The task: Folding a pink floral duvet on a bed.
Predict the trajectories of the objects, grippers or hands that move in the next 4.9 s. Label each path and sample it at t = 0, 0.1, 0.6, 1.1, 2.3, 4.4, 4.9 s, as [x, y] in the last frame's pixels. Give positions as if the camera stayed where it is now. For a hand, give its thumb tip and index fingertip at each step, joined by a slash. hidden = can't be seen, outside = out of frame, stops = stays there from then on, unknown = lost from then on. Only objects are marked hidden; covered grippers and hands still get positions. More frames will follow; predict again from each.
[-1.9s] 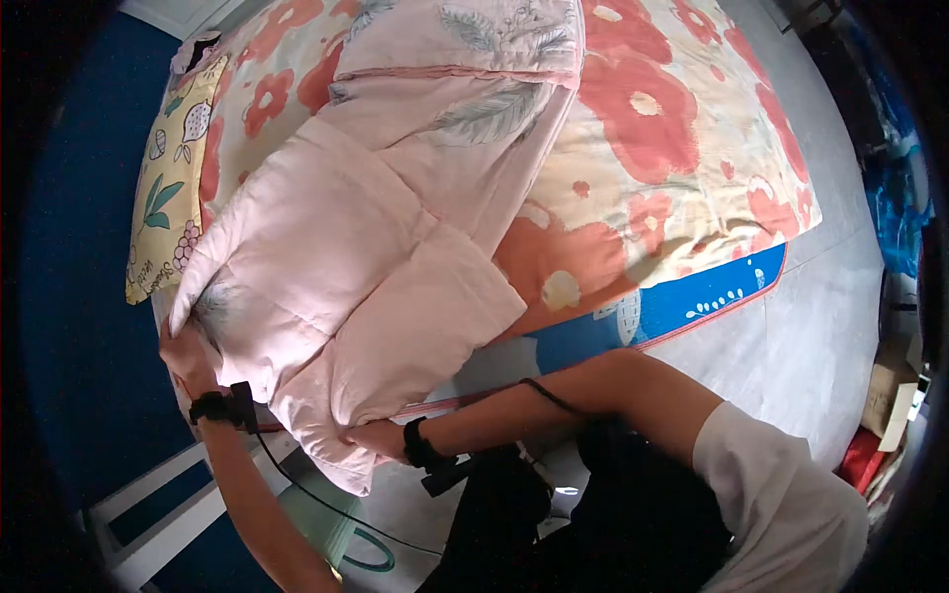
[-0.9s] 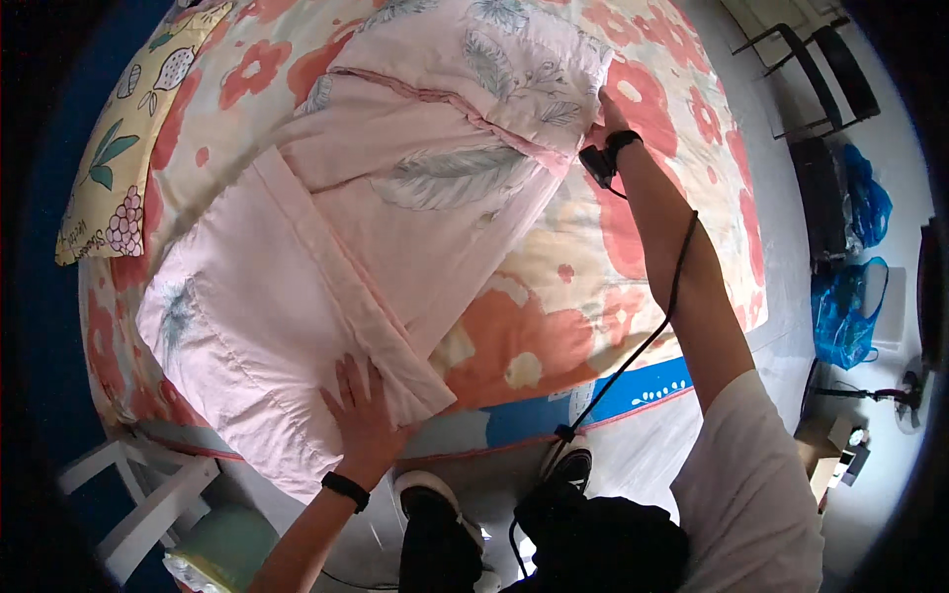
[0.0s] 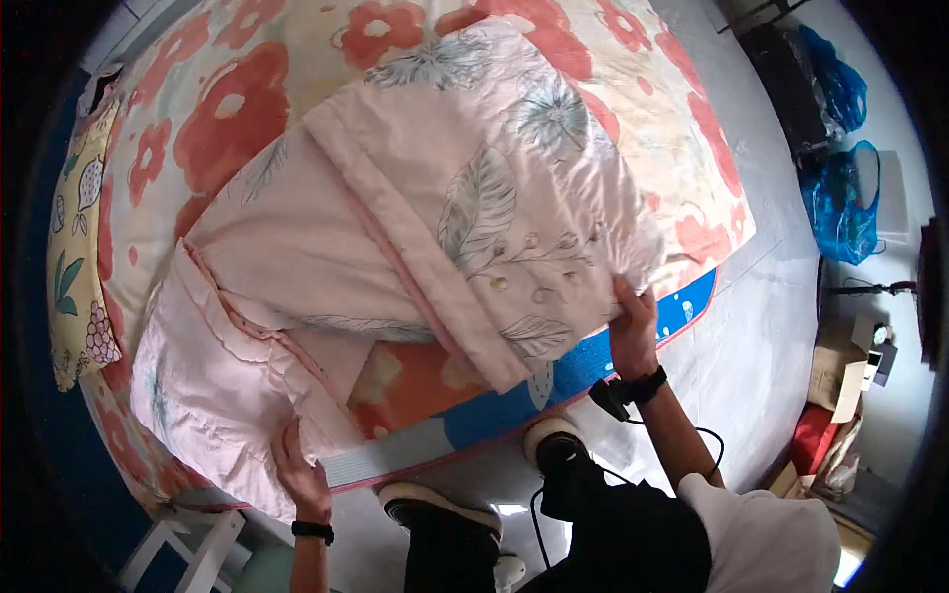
pink floral duvet: [356, 252] [373, 262] [359, 304] [418, 310] [626, 260] [515, 282] [577, 265]
left hand: [317, 452]/[298, 417] [323, 456]/[305, 425] [357, 492]/[306, 466] [303, 487]/[295, 453] [395, 396]/[343, 361] [258, 412]/[226, 424] [663, 359]/[676, 311]
right hand: [625, 276]/[623, 254] [646, 290]/[630, 276] [638, 208]/[638, 209] [760, 174]/[748, 158] [744, 133]/[735, 118] [756, 265]/[742, 258] [777, 282]/[757, 278]

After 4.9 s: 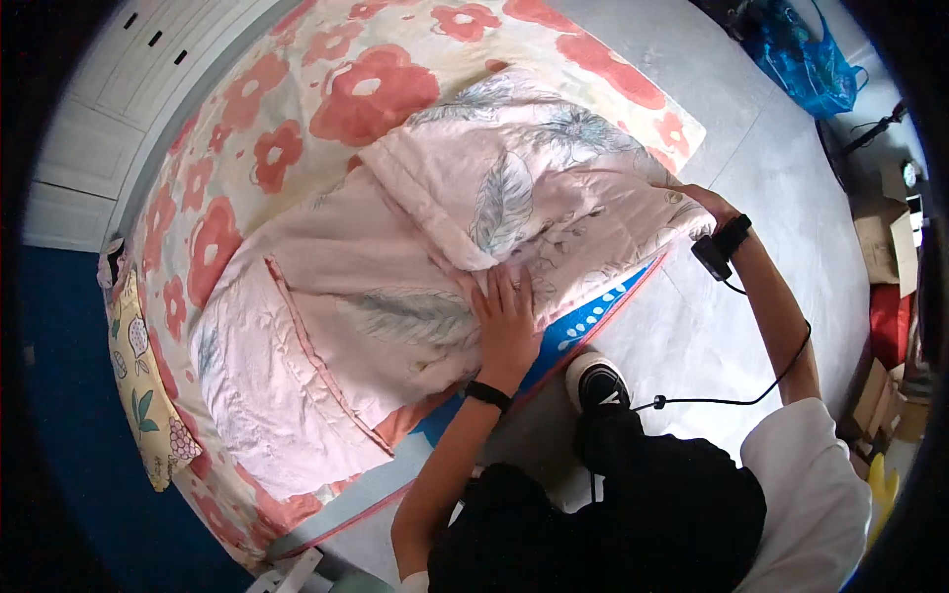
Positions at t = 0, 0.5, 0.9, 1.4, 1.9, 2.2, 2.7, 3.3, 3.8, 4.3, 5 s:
pink floral duvet: [400, 274] [409, 250] [409, 238] [418, 271] [404, 283] [385, 294] [345, 376] [263, 447] [327, 380] [342, 330] [366, 311]
left hand: [544, 320]/[523, 273] [530, 307]/[528, 283] [532, 308]/[529, 281] [528, 321]/[520, 293] [533, 328]/[533, 299] [394, 396]/[352, 385] [325, 459]/[305, 443] [202, 532]/[201, 533] [228, 540]/[218, 539] [320, 465]/[300, 441] [307, 489]/[302, 479]
right hand: [661, 188]/[648, 194] [539, 77]/[553, 94] [518, 22]/[517, 11] [607, 163]/[614, 162] [629, 168]/[645, 155] [611, 185]/[626, 156] [281, 345]/[307, 337] [136, 436]/[132, 419] [228, 400]/[217, 385] [606, 189]/[632, 186] [674, 139]/[668, 148]

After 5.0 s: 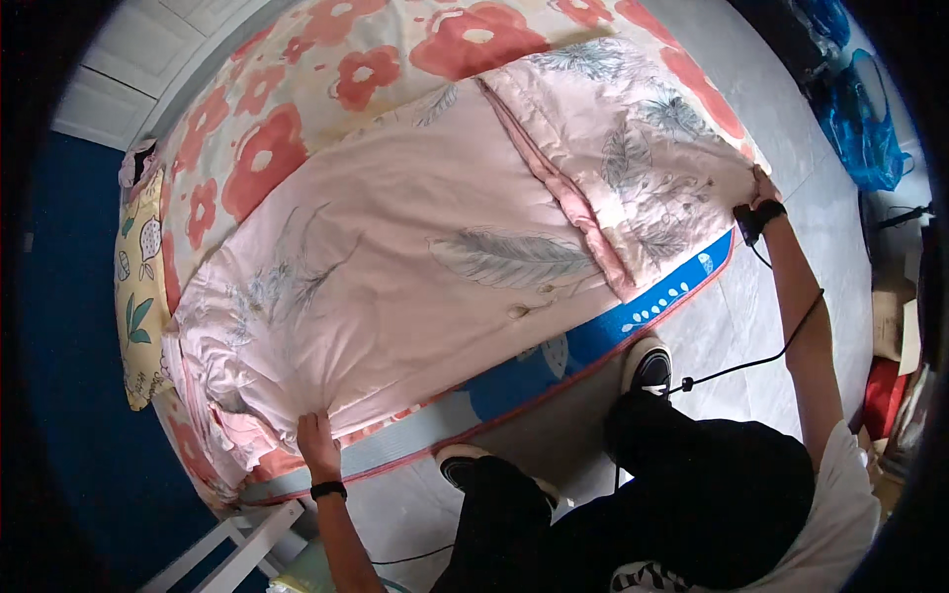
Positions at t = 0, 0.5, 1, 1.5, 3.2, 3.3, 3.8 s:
pink floral duvet: [437, 245] [436, 256] [436, 244] [444, 234] [468, 219] [470, 214] [466, 195]
left hand: [314, 441]/[311, 428] [342, 433]/[334, 409] [362, 408]/[355, 382] [408, 419]/[409, 392] [617, 246]/[601, 247] [620, 243]/[606, 238] [627, 198]/[609, 179]
right hand: [732, 164]/[723, 170] [733, 192]/[740, 187] [634, 100]/[654, 95] [647, 52]/[662, 45] [724, 161]/[715, 167] [725, 160]/[714, 163] [742, 118]/[739, 114]

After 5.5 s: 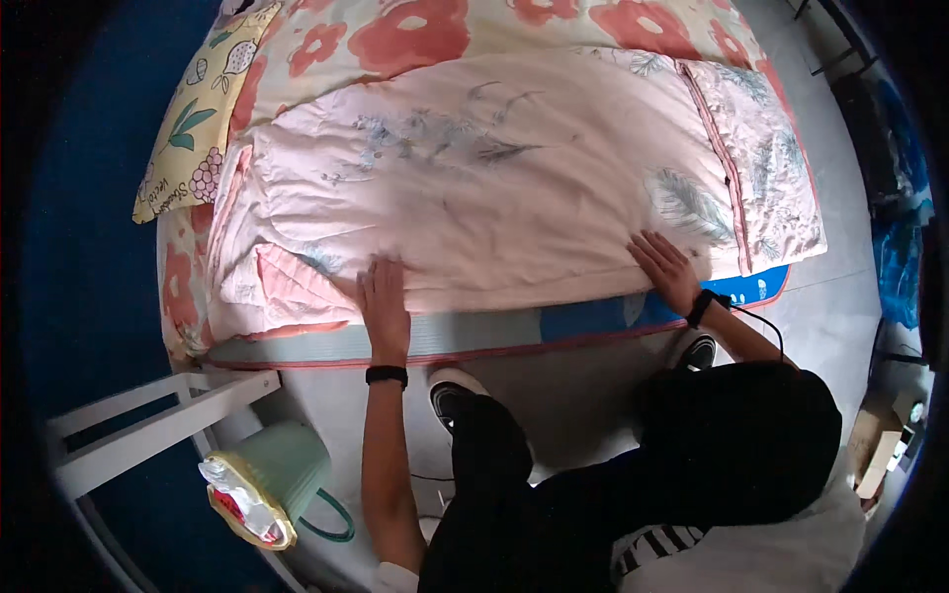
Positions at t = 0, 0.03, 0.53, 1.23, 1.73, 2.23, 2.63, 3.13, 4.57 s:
pink floral duvet: [526, 181] [520, 182] [469, 192] [414, 215] [418, 214] [418, 214] [418, 214] [401, 193] [294, 224]
left hand: [399, 293]/[403, 260] [381, 299]/[382, 266] [275, 307]/[268, 293] [239, 338]/[227, 327] [196, 302]/[195, 287] [71, 194]/[72, 190] [209, 248]/[196, 221] [216, 191]/[211, 187] [167, 235]/[158, 229]
right hand: [650, 269]/[634, 242] [647, 270]/[631, 244] [612, 281]/[595, 253] [586, 289]/[562, 255] [305, 87]/[305, 73] [242, 78]/[248, 69] [280, 133]/[276, 120] [307, 207]/[302, 174] [199, 141]/[212, 116]

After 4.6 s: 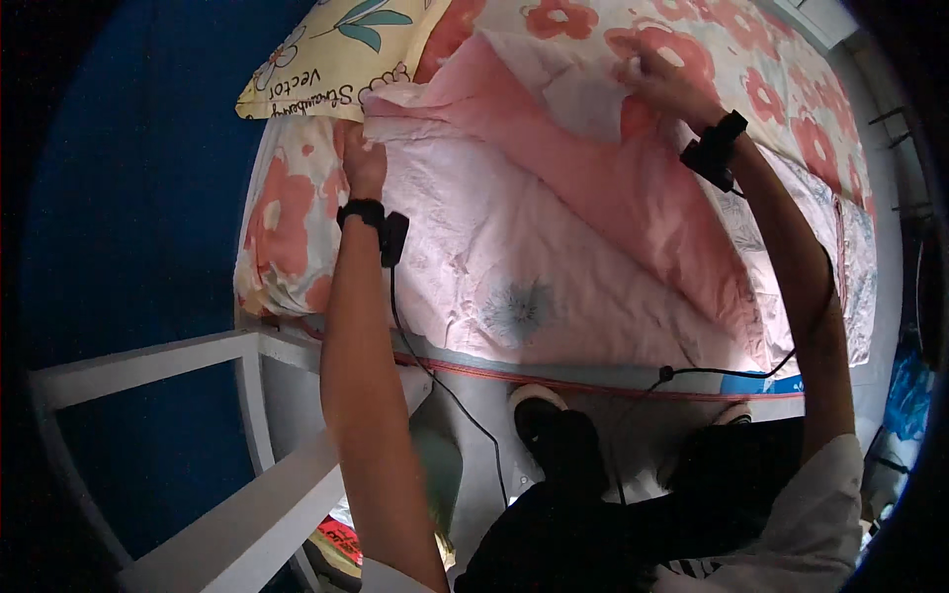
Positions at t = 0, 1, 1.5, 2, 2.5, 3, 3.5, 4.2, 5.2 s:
pink floral duvet: [645, 230] [716, 229] [694, 211] [678, 207] [668, 199] [650, 244] [691, 234] [671, 239] [650, 234]
left hand: [365, 139]/[345, 123] [361, 237]/[343, 245] [400, 163]/[380, 154] [380, 108]/[366, 110] [405, 126]/[394, 127] [364, 141]/[354, 148] [392, 233]/[379, 216] [443, 214]/[404, 198] [408, 146]/[385, 138]
right hand: [623, 65]/[618, 41] outside outside outside outside outside [470, 340]/[459, 297] [632, 366]/[615, 342] [639, 368]/[619, 344]

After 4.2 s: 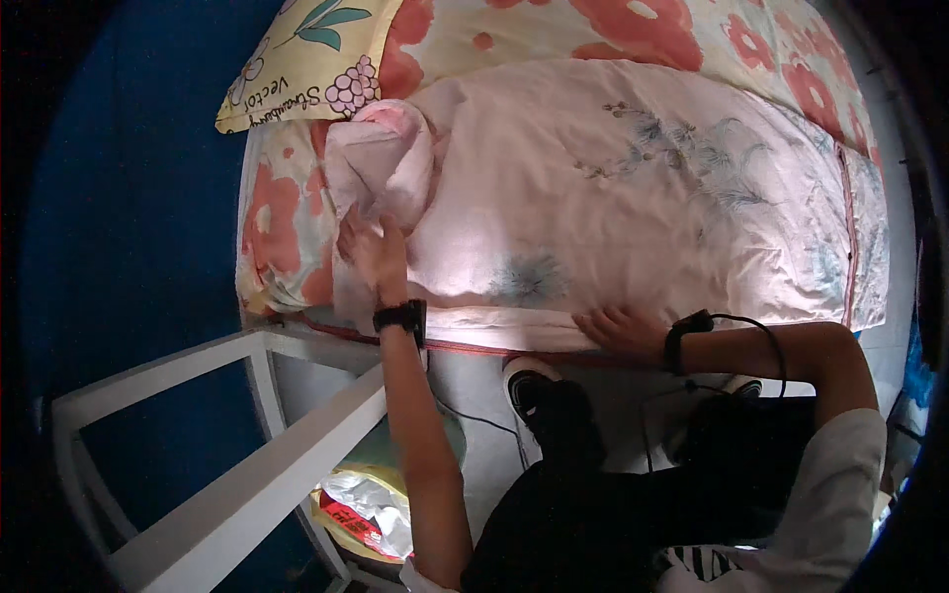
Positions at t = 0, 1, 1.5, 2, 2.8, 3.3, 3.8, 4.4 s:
pink floral duvet: [638, 200] [613, 189] [648, 194] [653, 208] [691, 191] [708, 166] [626, 206] [616, 189]
left hand: [389, 212]/[352, 204] [357, 150]/[337, 146] [334, 163]/[325, 177] [395, 253]/[366, 255] [374, 255]/[355, 253] [316, 255]/[307, 257] [354, 192]/[342, 187] [319, 89]/[311, 98]
right hand: [607, 338]/[585, 315] [615, 339]/[589, 317] [612, 329]/[592, 298] [746, 279]/[744, 258] [816, 289]/[812, 304] [821, 296]/[809, 302] [796, 310]/[786, 312] [786, 302]/[776, 306]

